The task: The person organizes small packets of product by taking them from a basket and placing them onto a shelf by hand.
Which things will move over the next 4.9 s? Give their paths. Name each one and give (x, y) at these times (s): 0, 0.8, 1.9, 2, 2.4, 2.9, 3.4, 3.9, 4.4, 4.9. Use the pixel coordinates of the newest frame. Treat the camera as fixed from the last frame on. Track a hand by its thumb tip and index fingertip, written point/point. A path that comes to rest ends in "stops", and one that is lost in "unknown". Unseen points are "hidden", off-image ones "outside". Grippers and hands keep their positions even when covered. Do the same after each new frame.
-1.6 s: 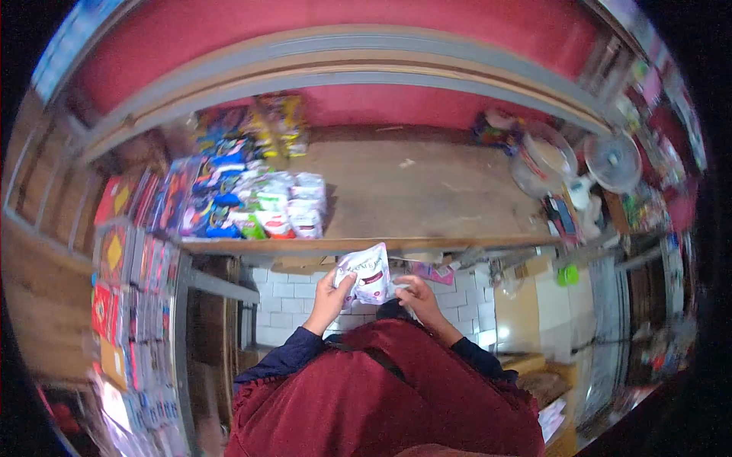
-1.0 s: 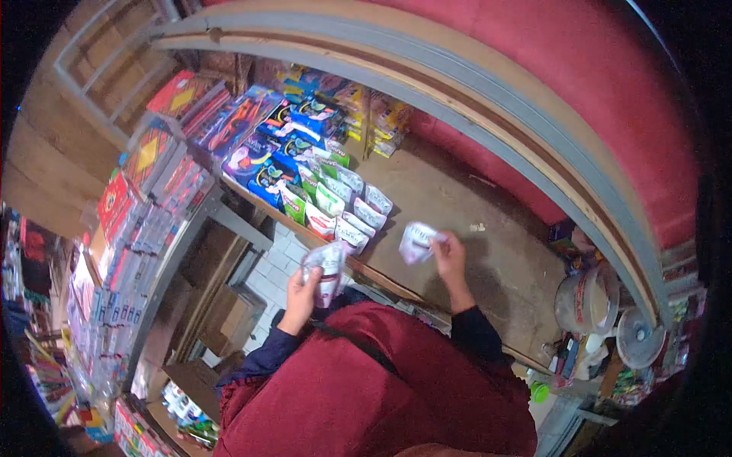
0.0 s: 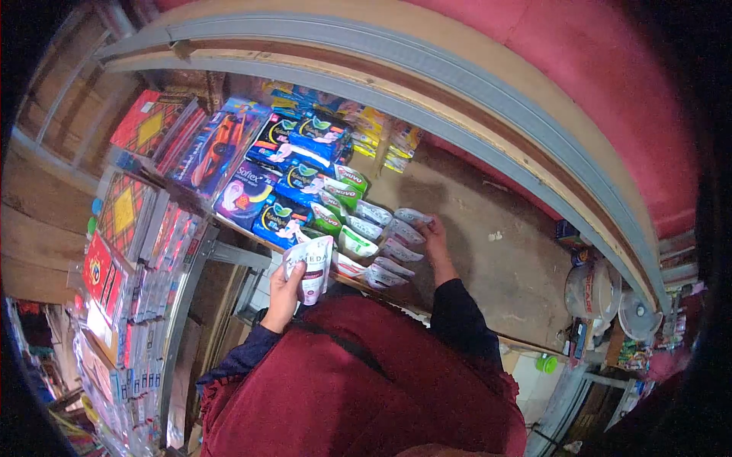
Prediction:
white and pink Yumeda pouch: (311, 268) (402, 248) (416, 206) stops
left hand: (300, 263)/(308, 259) (367, 266)/(372, 247) (320, 257)/(329, 250) (335, 259)/(345, 254) (430, 337)/(439, 339) outside (528, 455)/outside outside outside outside
right hand: (416, 224)/(419, 218) (433, 234)/(434, 227) (424, 211)/(433, 192) (436, 225)/(447, 207) (490, 362)/(496, 357) outside outside outside outside outside

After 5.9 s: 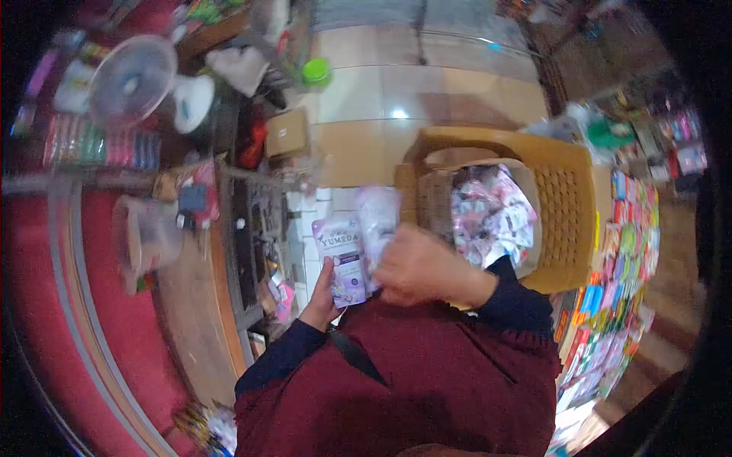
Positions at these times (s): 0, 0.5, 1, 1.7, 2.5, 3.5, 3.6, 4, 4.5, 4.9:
white and purple Yumeda pouch: (379, 219) (296, 394) (264, 456) (202, 420) (206, 415) stops
white and purple Yumeda pouch: (343, 260) (272, 426) outside outside outside (188, 434) (191, 444) (214, 455) (218, 451) (210, 455)
left hand: (328, 258)/(360, 253) (287, 424)/(289, 399) outside/(283, 456) outside outside outside outside outside outside outside/(233, 451)
right hand: (389, 288)/(393, 276) (275, 410)/(267, 404) (247, 455)/(243, 453) (196, 420)/(194, 418) (211, 456)/(203, 453) (177, 421)/(170, 422) (182, 433)/(176, 432) (207, 447)/(206, 446) (217, 442)/(214, 444) (199, 422)/(193, 421)

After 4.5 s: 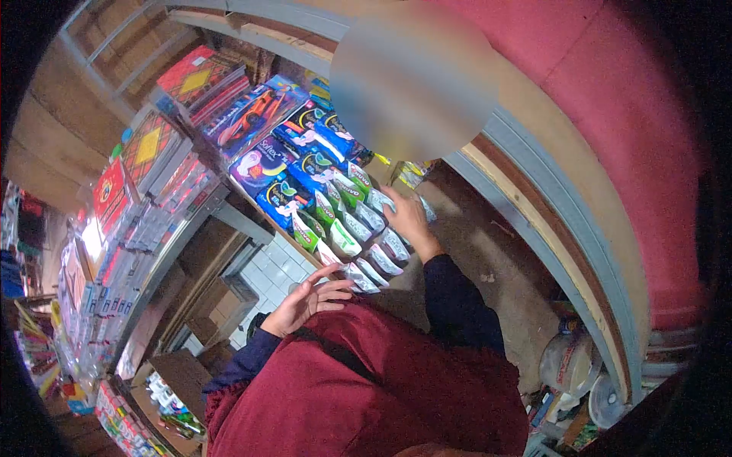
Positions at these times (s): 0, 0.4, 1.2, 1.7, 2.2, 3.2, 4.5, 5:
white and purple Yumeda pouch: (379, 201) (398, 210) hidden hidden hidden hidden hidden hidden
left hand: (307, 281)/(340, 266) (355, 289)/(380, 291) (378, 424)/(379, 423) outside outside outside outside outside
right hand: (386, 204)/(387, 189) (460, 279)/(471, 267) (373, 445)/(381, 445) outside outside outside outside outside

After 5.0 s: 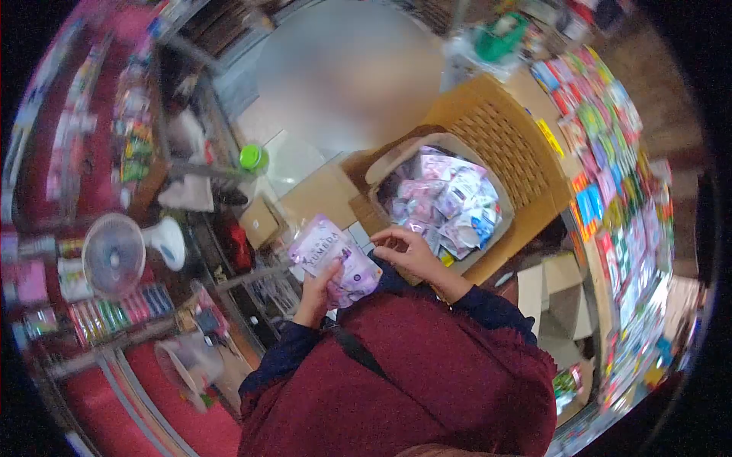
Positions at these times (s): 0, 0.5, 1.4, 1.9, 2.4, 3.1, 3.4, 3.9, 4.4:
lilac Yumeda pouch: (335, 262) (321, 358) outside outside outside outside stops
left hand: (335, 262)/(333, 249) (323, 362)/(319, 346) outside outside outside outside outside outside outside
right hand: (377, 252)/(374, 241) (300, 354)/(293, 343) outside outside outside outside outside outside outside

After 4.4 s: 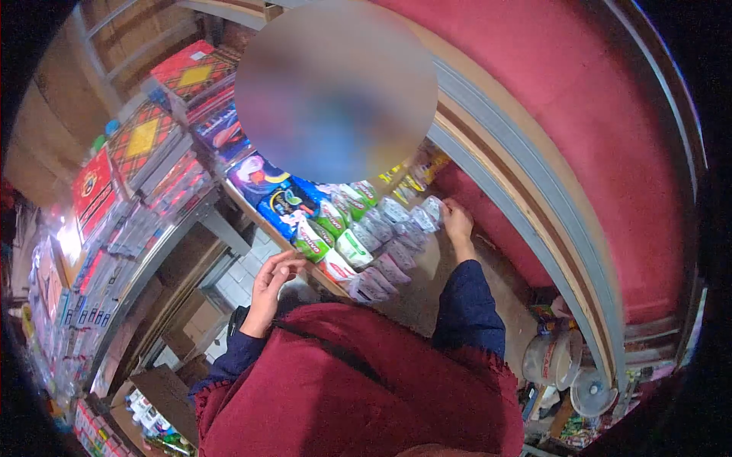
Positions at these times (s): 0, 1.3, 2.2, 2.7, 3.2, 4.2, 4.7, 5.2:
left hand: (286, 267)/(293, 253) (299, 226)/(314, 220) outside outside outside outside outside outside
right hand: (442, 206)/(445, 203) (455, 235)/(461, 227) outside outside outside outside outside outside

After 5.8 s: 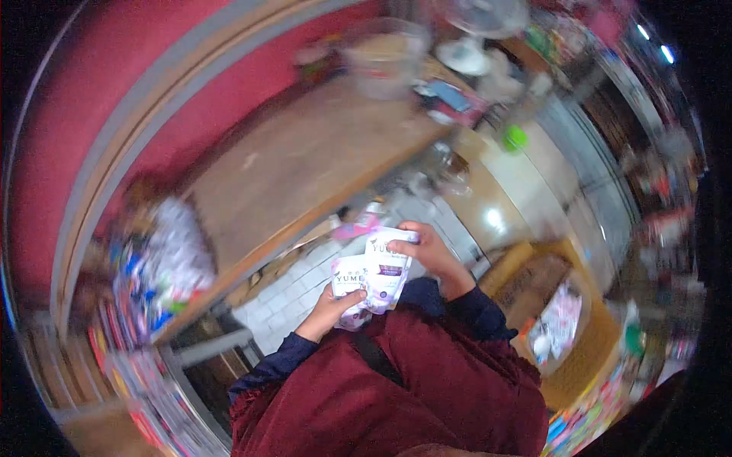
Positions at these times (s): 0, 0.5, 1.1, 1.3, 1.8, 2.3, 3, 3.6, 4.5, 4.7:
pink Yumeda pouch with red label: (351, 290) (296, 323) (201, 325) (186, 332) (144, 312) (135, 272) (148, 204) (148, 205) hidden hidden
white and purple Yumeda pouch: (388, 268) (317, 280) (151, 188) (149, 204) (166, 205) (166, 205) (166, 205) (166, 205) hidden hidden
left hand: (363, 293)/(364, 281) (307, 313)/(300, 299) (193, 328)/(197, 319) (178, 335)/(182, 326) (139, 311)/(146, 305) (143, 265)/(156, 258) (128, 325)/(134, 312) (131, 308)/(142, 297) (381, 303)/(401, 300) (433, 281)/(443, 285)
right hand: (390, 247)/(389, 241) (311, 260)/(310, 256) (155, 176)/(156, 172) (147, 195)/(146, 190) (166, 205)/(162, 195) (134, 252)/(135, 246) (157, 192)/(157, 187) (158, 194)/(156, 187) (476, 325)/(480, 319) (480, 316)/(484, 310)

